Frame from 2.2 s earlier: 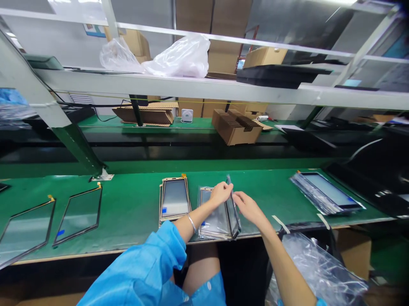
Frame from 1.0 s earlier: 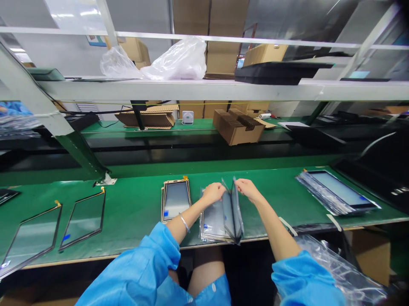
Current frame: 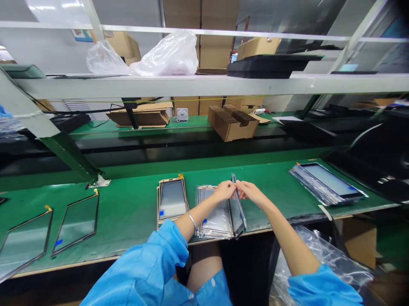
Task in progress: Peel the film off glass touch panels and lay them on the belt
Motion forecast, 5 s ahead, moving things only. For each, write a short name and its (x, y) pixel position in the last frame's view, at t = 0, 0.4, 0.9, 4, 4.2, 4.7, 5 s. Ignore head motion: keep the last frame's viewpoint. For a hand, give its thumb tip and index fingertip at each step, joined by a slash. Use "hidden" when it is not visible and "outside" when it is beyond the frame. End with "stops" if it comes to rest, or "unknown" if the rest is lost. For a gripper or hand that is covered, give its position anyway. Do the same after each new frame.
gold-edged glass touch panel: (237, 208) (235, 208) (213, 200) (183, 245) (185, 253) (166, 262) (156, 275)
clear protective film: (237, 208) (235, 208) (213, 200) (296, 252) hidden hidden hidden
left hand: (240, 188)/(238, 189) (234, 186)/(233, 187) (207, 190)/(219, 189) (174, 235)/(179, 220) (173, 247)/(185, 234) (160, 255)/(175, 241) (154, 268)/(170, 254)
right hand: (233, 182)/(238, 191) (231, 183)/(239, 190) (208, 179)/(211, 189) (288, 224)/(289, 228) (261, 219)/(248, 224) (201, 225)/(203, 241) (183, 226)/(179, 229)

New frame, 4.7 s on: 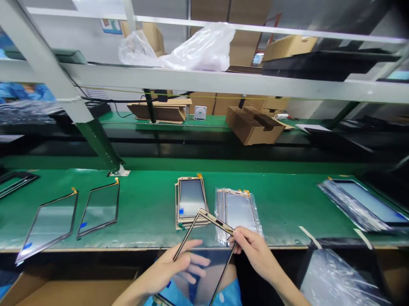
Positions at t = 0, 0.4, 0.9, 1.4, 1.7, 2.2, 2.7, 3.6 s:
gold-edged glass touch panel: (195, 265) (188, 280) (183, 285) (172, 263) (176, 274) (173, 211) (192, 208) (177, 232)
thin tan adhesive liner strip: hidden hidden (232, 271) (269, 225) hidden hidden hidden hidden
left hand: (190, 257)/(201, 243) (186, 271)/(198, 257) (184, 272)/(197, 262) (172, 248)/(185, 241) (186, 268)/(199, 259) (172, 205)/(172, 202) (184, 211)/(183, 195) (179, 225)/(190, 212)
right hand: (234, 232)/(233, 249) (216, 230)/(211, 233) (216, 233)/(214, 241) (281, 224)/(285, 224) (215, 231)/(215, 239) unknown

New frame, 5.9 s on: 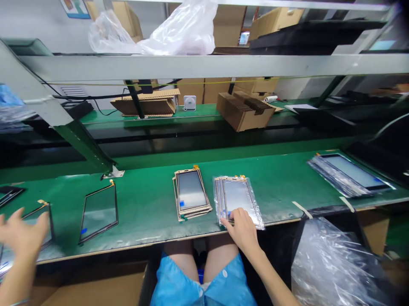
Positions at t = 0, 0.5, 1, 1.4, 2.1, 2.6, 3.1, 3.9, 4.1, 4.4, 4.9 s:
gold-edged glass touch panel: (238, 201) (239, 202) (235, 202) (219, 202) (236, 194) (240, 193) (239, 194) (243, 198) (244, 198) (241, 196) (239, 189)
clear protective film: (238, 201) (239, 202) (235, 202) (219, 202) (236, 194) (240, 193) (239, 194) (243, 198) (244, 198) (240, 196) (239, 189)
right hand: (223, 216)/(229, 220) (258, 213)/(258, 214) (253, 214)/(247, 211) (221, 234)/(213, 227) (241, 198)/(241, 206) (248, 194)/(246, 202) (246, 191)/(245, 199) (243, 179)/(247, 189) (239, 170)/(248, 181) (241, 169)/(249, 179) (241, 170)/(246, 181)

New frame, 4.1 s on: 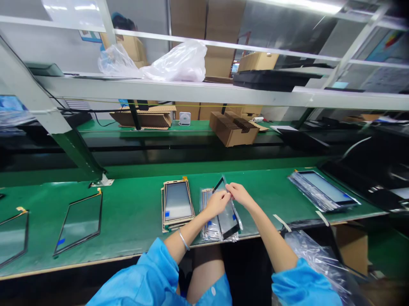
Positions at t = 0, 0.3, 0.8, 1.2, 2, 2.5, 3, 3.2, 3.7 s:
gold-edged glass touch panel: (227, 209) (224, 207) (220, 199) (197, 207) (199, 212) (190, 232) (187, 237) (189, 236) (192, 240)
clear protective film: (227, 209) (223, 207) (220, 199) (197, 207) (198, 208) (222, 187) (206, 194) (213, 191) (209, 194)
left hand: (233, 195)/(231, 197) (220, 195)/(219, 195) (213, 199)/(218, 194) (180, 199)/(200, 196) (193, 219)/(193, 204) (179, 235)/(179, 234) (180, 236)/(178, 237) (180, 237)/(179, 235) (179, 239)/(165, 209)
right hand: (223, 183)/(231, 193) (225, 181)/(232, 191) (221, 182)/(226, 192) (195, 227)/(191, 228) (215, 201)/(216, 205) (245, 173)/(247, 177) (219, 194)/(208, 199) (211, 199)/(209, 200) (207, 201)/(207, 197)

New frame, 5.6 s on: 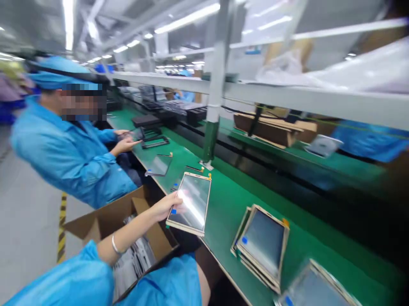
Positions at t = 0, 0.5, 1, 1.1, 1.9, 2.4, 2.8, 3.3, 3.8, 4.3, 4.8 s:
gold-edged glass touch panel: hidden (172, 163) (214, 193) (215, 193) (265, 231) stops
gold-edged glass touch panel: (314, 291) (314, 291) (314, 291) (314, 291) (314, 291) (314, 291) outside outside outside outside outside
clear protective film: (314, 291) (314, 291) (314, 291) (314, 291) (314, 291) (314, 291) outside outside outside (343, 305) outside

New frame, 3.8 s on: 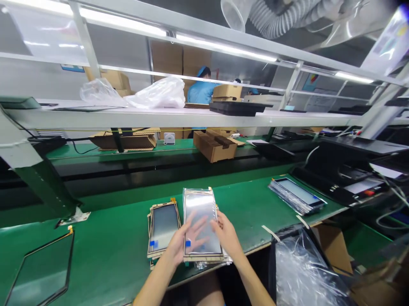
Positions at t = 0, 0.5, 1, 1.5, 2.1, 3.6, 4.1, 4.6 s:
gold-edged glass touch panel: (201, 224) (195, 229) (194, 233) (193, 234) (200, 241) (196, 263) (196, 268) (196, 273)
clear protective film: (201, 224) (195, 229) (194, 233) (193, 234) (199, 238) (237, 256) outside (291, 265)
left hand: (192, 219)/(199, 213) (176, 221)/(191, 219) (178, 224)/(191, 222) (175, 223)/(189, 220) (199, 248)/(193, 230) (179, 254)/(178, 260) unknown
right hand: (211, 221)/(210, 215) (194, 263)/(187, 257) (196, 260)/(192, 260) (191, 268)/(187, 264) (213, 230)/(213, 237) (281, 255)/(280, 258) outside (279, 261)/(286, 270)

